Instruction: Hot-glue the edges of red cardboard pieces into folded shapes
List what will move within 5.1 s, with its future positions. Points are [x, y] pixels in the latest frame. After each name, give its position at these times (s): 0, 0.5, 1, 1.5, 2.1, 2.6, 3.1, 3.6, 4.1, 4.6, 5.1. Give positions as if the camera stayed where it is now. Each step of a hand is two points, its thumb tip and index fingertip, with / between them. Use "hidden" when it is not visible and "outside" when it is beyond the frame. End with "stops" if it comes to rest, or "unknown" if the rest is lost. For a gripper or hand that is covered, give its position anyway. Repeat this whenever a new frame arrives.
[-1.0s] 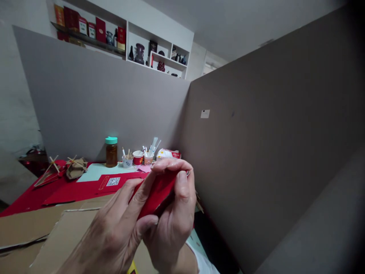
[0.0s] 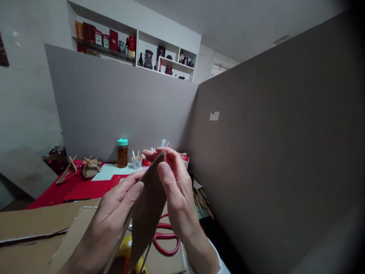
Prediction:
folded red cardboard piece: [147, 209] [133, 203] [124, 211] [121, 214] [109, 221] [113, 226] [112, 227] [109, 228] [110, 231] [109, 236] [112, 239]
left hand: [142, 182]/[151, 166] [131, 181]/[136, 169] [117, 186]/[123, 170] [117, 179]/[129, 163] [110, 181]/[114, 174] unknown
right hand: [163, 160]/[155, 154] [135, 193]/[130, 191] [132, 195]/[122, 201] [135, 190]/[125, 197] [125, 200]/[115, 208] [128, 205]/[115, 210] [129, 210]/[116, 213] [130, 207]/[116, 217] [126, 206]/[122, 217] [121, 212]/[120, 223] [120, 211]/[115, 219]

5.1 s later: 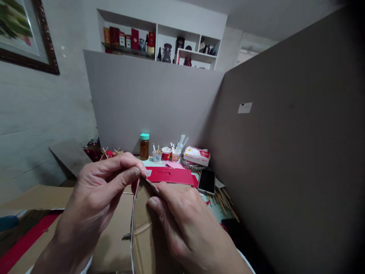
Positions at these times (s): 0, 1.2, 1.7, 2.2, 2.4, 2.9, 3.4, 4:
folded red cardboard piece: [147, 225] [150, 196] [160, 200] [148, 213] [141, 220] hidden [142, 221] [124, 189]
left hand: [147, 167]/[146, 175] [150, 183]/[166, 178] [152, 197]/[162, 185] unknown
right hand: [151, 199]/[146, 206] [174, 193]/[171, 178] [176, 194]/[172, 182] [169, 217]/[170, 177] [182, 225]/[183, 184] [152, 216]/[154, 180] [153, 233]/[155, 222] [168, 237]/[177, 244]

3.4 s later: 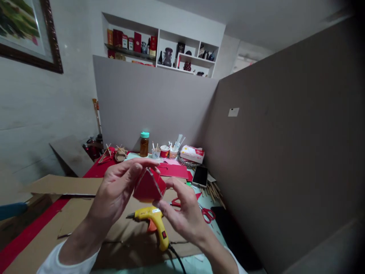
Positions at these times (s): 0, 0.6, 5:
folded red cardboard piece: [149, 186] [134, 169] [135, 188]
yellow hot glue gun: [152, 217] [152, 217] [182, 199]
left hand: [145, 165]/[157, 163] [138, 159]/[132, 148] [137, 176]/[141, 178]
right hand: [156, 199]/[157, 192] [165, 215]/[172, 221] [186, 191]/[169, 206]

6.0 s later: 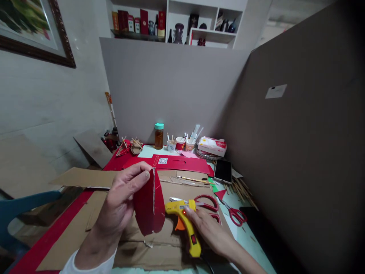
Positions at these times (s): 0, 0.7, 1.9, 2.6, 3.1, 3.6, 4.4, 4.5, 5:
folded red cardboard piece: [149, 202] [162, 210] [171, 214] [169, 208] [170, 208] stops
yellow hot glue gun: [184, 215] [193, 220] stops
left hand: [152, 171]/[152, 175] [165, 181]/[167, 189] [172, 189]/[176, 192] [168, 181]/[172, 188] [174, 187]/[180, 192] [174, 188]/[179, 199] [177, 186]/[180, 193] [176, 186]/[180, 190] [177, 189]/[175, 207]
right hand: [185, 205]/[192, 227] [173, 194]/[175, 208] [176, 194]/[186, 214] [178, 188]/[176, 190] [179, 191]/[180, 199] [181, 192]/[182, 199] [180, 190]/[181, 197] [180, 191]/[182, 197] [179, 189]/[190, 183]

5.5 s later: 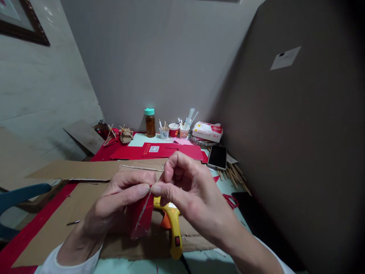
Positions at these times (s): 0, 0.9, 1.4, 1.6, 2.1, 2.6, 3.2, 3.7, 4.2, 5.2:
folded red cardboard piece: [140, 213] [143, 214] [144, 215] [143, 215] [139, 212] [130, 220] [130, 223] [138, 218] [150, 206] [153, 198]
left hand: [153, 186]/[155, 204] [154, 187]/[159, 201] [154, 187]/[162, 200] [153, 188]/[160, 201] [148, 179]/[151, 192] [136, 184]/[138, 210] [135, 186]/[147, 188] [148, 178]/[150, 183] [157, 175]/[170, 165] [165, 185]/[171, 167]
right hand: [144, 187]/[169, 183] [152, 188]/[171, 186] [144, 190]/[170, 187] [142, 190]/[171, 188] [152, 184]/[168, 181] [163, 182]/[154, 186] [138, 201]/[136, 200] [148, 183]/[152, 192] [167, 154]/[175, 163] [169, 160]/[176, 169]

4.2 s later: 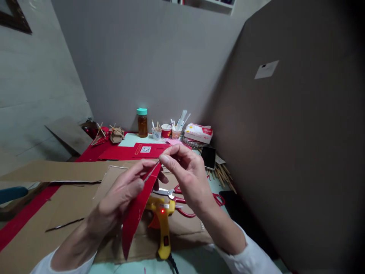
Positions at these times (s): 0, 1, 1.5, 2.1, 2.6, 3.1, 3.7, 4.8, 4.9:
folded red cardboard piece: [139, 205] [142, 198] [139, 194] [136, 192] [132, 188] [127, 189] [131, 193] [127, 209] [126, 210]
left hand: [146, 175]/[160, 165] [154, 185]/[161, 167] [153, 188]/[160, 170] [146, 184]/[153, 168] [141, 186]/[145, 166] [134, 186]/[138, 166] [139, 194]/[143, 170] [129, 200]/[150, 183] [118, 206]/[149, 187]
right hand: [157, 154]/[165, 163] [159, 161]/[165, 170] [157, 161]/[161, 170] [158, 163]/[146, 164] [169, 176]/[148, 159] [165, 166]/[166, 154] [162, 172]/[147, 172] [209, 143]/[210, 177] [200, 148]/[202, 182]

